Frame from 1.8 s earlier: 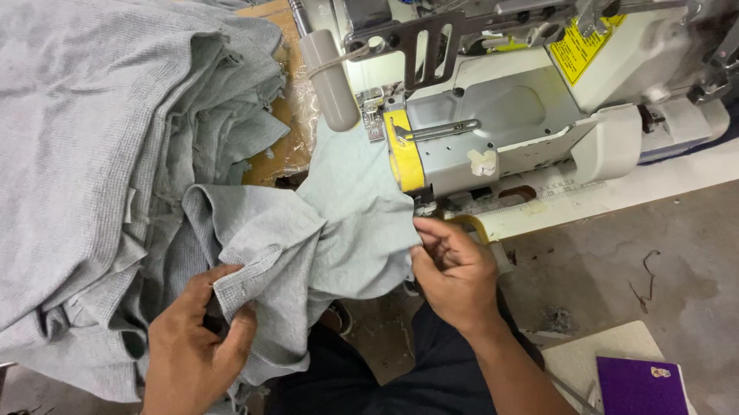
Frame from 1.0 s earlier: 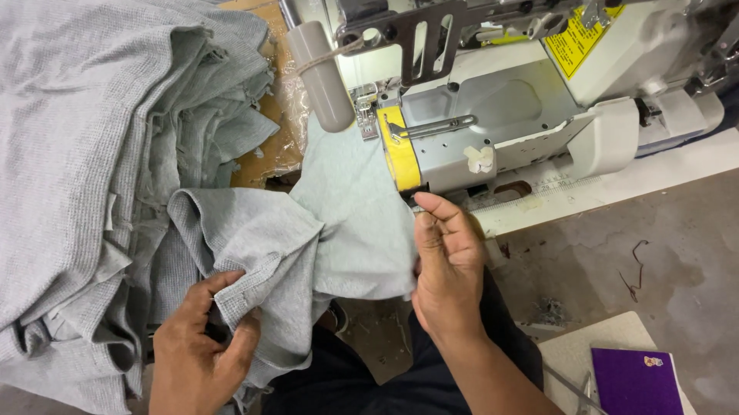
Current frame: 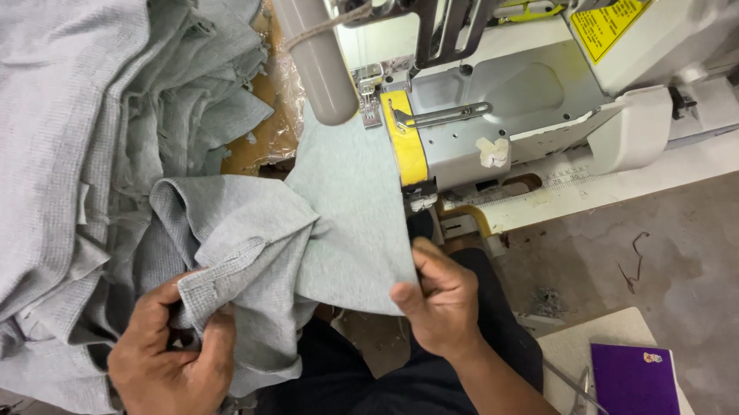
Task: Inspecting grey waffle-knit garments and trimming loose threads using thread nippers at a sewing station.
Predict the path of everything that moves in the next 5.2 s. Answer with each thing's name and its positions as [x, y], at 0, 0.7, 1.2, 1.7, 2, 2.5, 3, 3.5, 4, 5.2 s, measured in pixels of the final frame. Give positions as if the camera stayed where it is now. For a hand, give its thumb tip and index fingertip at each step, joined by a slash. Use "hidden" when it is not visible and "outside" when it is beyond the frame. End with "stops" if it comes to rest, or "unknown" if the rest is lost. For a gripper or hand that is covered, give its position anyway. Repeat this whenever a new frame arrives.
grey waffle-knit garment: [294, 236] [295, 237] [279, 221] [289, 236] [254, 336] [282, 241] [300, 236] [301, 237] [299, 229] [311, 234]
left hand: [217, 308]/[197, 278] [178, 241]/[163, 199] [220, 152]/[202, 112] [235, 364]/[206, 294] outside/[90, 352] [335, 303]/[279, 260] [280, 280]/[277, 269] [294, 286]/[290, 282] [281, 269]/[272, 267] [282, 125]/[270, 119]
right hand: [398, 289]/[382, 260] [399, 246]/[392, 244] [398, 234]/[399, 217] [412, 250]/[414, 213] [426, 345]/[395, 290] [410, 268]/[407, 239] [389, 269]/[389, 261] [413, 253]/[392, 223] [383, 266]/[381, 262] [392, 227]/[390, 220]

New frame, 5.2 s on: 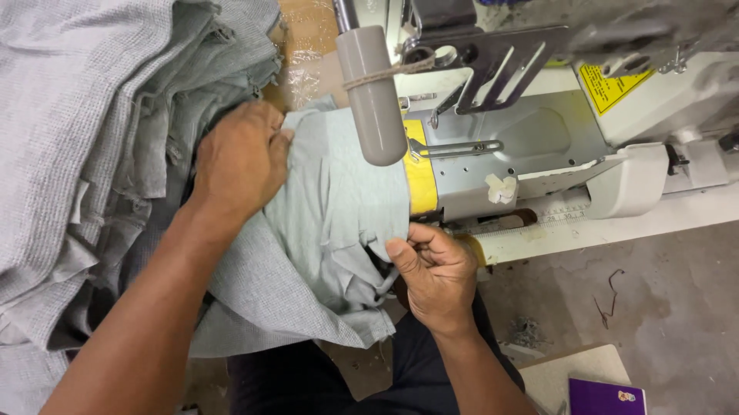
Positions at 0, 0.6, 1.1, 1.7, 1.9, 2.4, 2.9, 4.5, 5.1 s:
grey waffle-knit garment: [309, 242] [307, 239] [321, 263] [319, 244] [316, 242] [317, 246] [300, 271] outside [262, 412]
left hand: [288, 134]/[277, 127] [214, 179]/[205, 130] [332, 179]/[313, 196] [330, 125]/[311, 138] [328, 122]/[309, 134] [320, 113]/[303, 122] [326, 121]/[321, 113] outside outside
right hand: [391, 240]/[389, 233] [398, 270]/[396, 278] [399, 262]/[398, 265] [408, 224]/[402, 224] [407, 223]/[402, 223] [396, 238]/[397, 235] [394, 264]/[392, 270] [359, 349]/[357, 364] [358, 348]/[371, 363]

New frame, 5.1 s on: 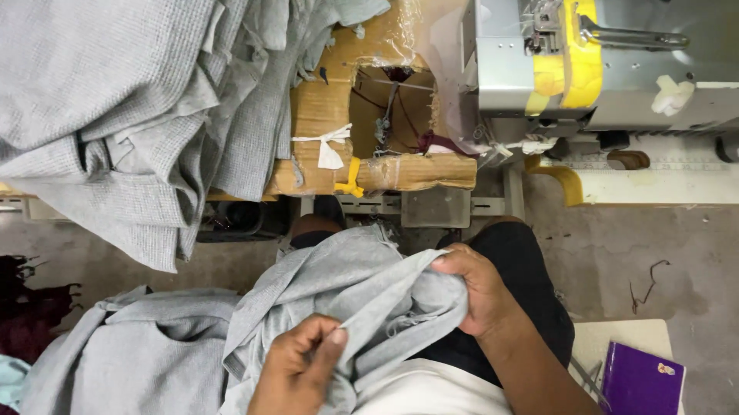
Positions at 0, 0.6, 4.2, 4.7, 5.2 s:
grey waffle-knit garment: [341, 302] [339, 310] hidden [306, 284] [282, 304]
black and yellow thread nippers: outside outside outside [675, 63] [518, 191]
left hand: [342, 334]/[349, 349] [296, 319]/[297, 339] unknown
right hand: [437, 265]/[449, 280] [428, 263]/[456, 278] [708, 46]/[730, 26] unknown

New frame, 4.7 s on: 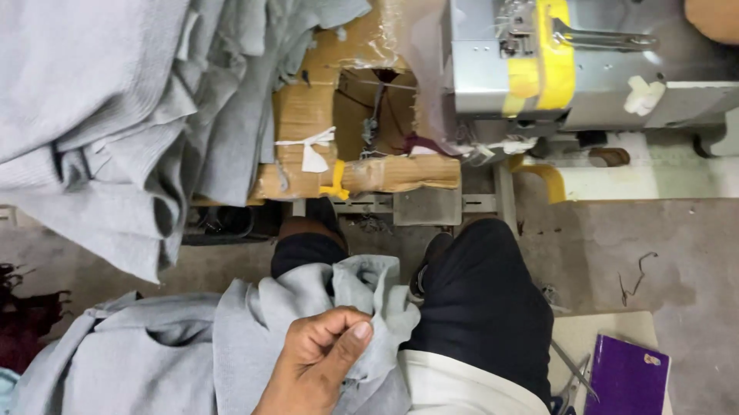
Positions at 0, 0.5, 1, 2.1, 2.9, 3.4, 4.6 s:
grey waffle-knit garment: [303, 311] [278, 334] [286, 334] [287, 326] [291, 325] [292, 325] [287, 332]
black and yellow thread nippers: [603, 100] [505, 218] [419, 324] [416, 320] [411, 319] [401, 303] [404, 313]
left hand: [369, 322]/[358, 354] [377, 318]/[366, 352] [382, 316]/[379, 342] [380, 314]/[384, 327] [384, 316]/[385, 331] [374, 306]/[383, 316] [378, 310]/[382, 321]

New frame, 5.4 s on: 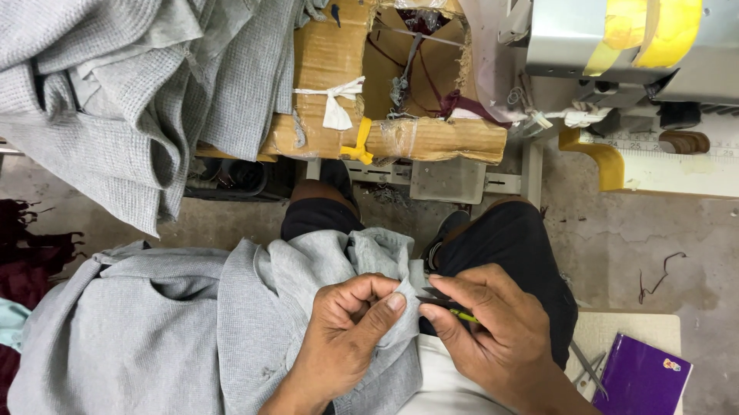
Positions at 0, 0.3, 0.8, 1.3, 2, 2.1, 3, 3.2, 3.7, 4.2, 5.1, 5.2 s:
grey waffle-knit garment: [300, 309] [301, 309] [303, 308] [303, 309] [344, 273] [340, 276] [313, 295] [312, 296] [313, 296] [308, 295] [328, 289] [328, 288]
black and yellow thread nippers: [448, 305] [472, 302] [446, 308] [458, 305] [463, 341] [445, 372] [445, 326] [442, 324] [449, 325] [439, 318] [495, 259] [515, 234]
left hand: [404, 298]/[414, 303] [408, 302]/[409, 315] [399, 292]/[407, 304] [401, 297]/[412, 305] [355, 293]/[377, 278] [373, 304]/[375, 291] [412, 342]/[411, 276] [410, 341]/[409, 276] [407, 345]/[421, 282] [408, 348]/[404, 265] [407, 356]/[421, 269] [403, 364]/[422, 276]
right hand: [424, 310]/[434, 277] [437, 300]/[437, 273] [422, 314]/[432, 280] [424, 308]/[429, 280] [424, 331]/[433, 331] [417, 332]/[426, 351] [431, 332]/[434, 300] [431, 327]/[428, 301] [423, 331]/[428, 302] [420, 325]/[423, 298] [457, 261]/[469, 234] [476, 234]/[484, 218]

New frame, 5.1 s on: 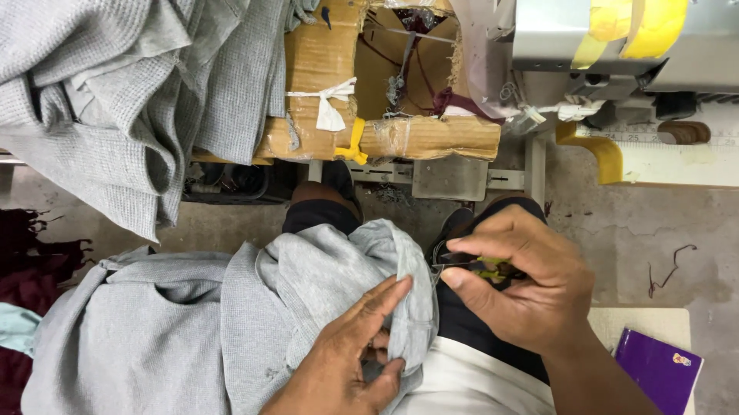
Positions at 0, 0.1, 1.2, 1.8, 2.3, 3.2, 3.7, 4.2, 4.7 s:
grey waffle-knit garment: [318, 300] [318, 299] [306, 302] [321, 323] [303, 290] [304, 282] [304, 293] [304, 292] [351, 318]
black and yellow thread nippers: [479, 266] [499, 241] [491, 315] [482, 313] [465, 292] [475, 266] [480, 282] [484, 290] [494, 282]
left hand: [398, 365]/[410, 277] [395, 373]/[412, 284] [407, 364]/[372, 266] [357, 322]/[357, 337] [399, 349]/[394, 338] [384, 333]/[393, 317] [435, 324]/[432, 311] [425, 315]/[423, 318] [268, 303]/[292, 302]
right hand: [443, 270]/[454, 242] [461, 242]/[468, 226] [448, 330]/[459, 282] [444, 317]/[442, 329] [433, 297]/[427, 317] [447, 277]/[435, 285] [445, 289]/[443, 309] [445, 291]/[436, 308] [460, 288]/[451, 303]

